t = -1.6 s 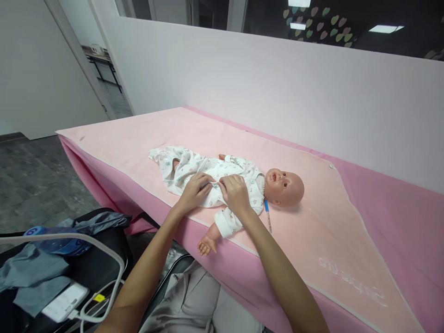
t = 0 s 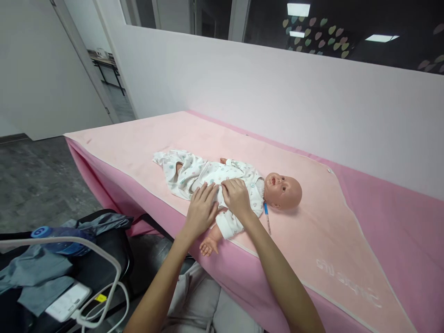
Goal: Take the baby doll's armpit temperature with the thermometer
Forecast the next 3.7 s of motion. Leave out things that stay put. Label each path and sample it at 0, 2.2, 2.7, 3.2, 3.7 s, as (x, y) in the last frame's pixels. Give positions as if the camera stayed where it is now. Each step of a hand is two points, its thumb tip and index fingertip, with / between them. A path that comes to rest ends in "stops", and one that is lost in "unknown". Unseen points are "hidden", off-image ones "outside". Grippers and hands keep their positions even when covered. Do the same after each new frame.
left hand: (217, 202)/(220, 187) (212, 190)/(216, 181) stops
right hand: (224, 187)/(221, 186) (267, 180)/(268, 178) (275, 180)/(268, 183) (284, 175)/(271, 177) (278, 175)/(265, 178)

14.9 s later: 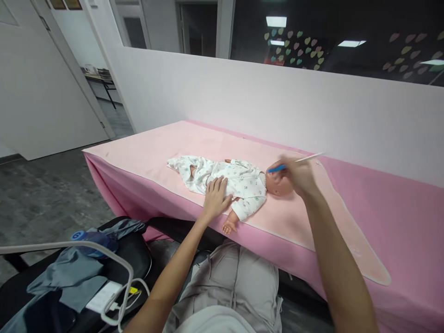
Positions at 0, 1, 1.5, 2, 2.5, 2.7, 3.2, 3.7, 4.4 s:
thermometer with blue end: (293, 164) (265, 195) (257, 169) (256, 175) (257, 174) (257, 173) (258, 173) (257, 174) (249, 174)
left hand: (231, 194)/(228, 179) (232, 192)/(226, 175) (256, 168)/(252, 175) (254, 174)/(255, 176) (254, 172)/(254, 176) (255, 171)/(257, 173) (256, 170)/(257, 174) (255, 168)/(255, 171) (242, 174)/(243, 175)
right hand: (273, 158)/(272, 173) (270, 201)/(265, 198) (260, 174)/(254, 165) (256, 177)/(257, 169) (258, 176)/(258, 169) (258, 176)/(258, 170) (258, 176)/(258, 169) (259, 177)/(256, 171) (255, 179)/(250, 175)

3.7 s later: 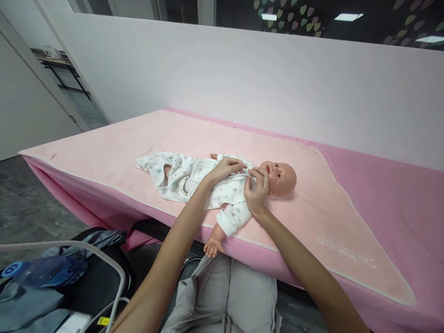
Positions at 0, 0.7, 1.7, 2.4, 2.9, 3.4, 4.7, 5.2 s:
thermometer with blue end: (248, 173) (237, 173) (235, 178) (232, 177) (232, 177) (233, 178) (225, 179) (224, 177)
left hand: (245, 164)/(246, 168) (228, 174)/(230, 175) (229, 180)/(232, 176) (230, 179)/(231, 176) (230, 180)/(232, 177) (230, 180)/(231, 177) (209, 180)/(212, 180) (206, 173)/(208, 176)
right hand: (250, 177)/(247, 169) (246, 179)/(240, 175) (238, 179)/(237, 176) (238, 182)/(237, 182) stops

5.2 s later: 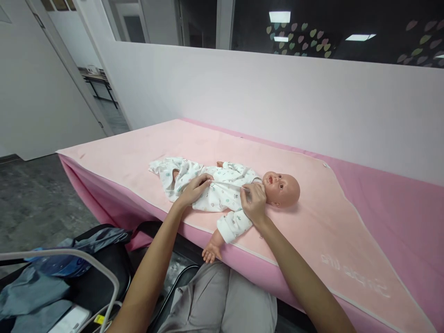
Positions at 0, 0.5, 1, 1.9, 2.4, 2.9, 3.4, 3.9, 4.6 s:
left hand: (211, 180)/(213, 183) (216, 192)/(218, 186) stops

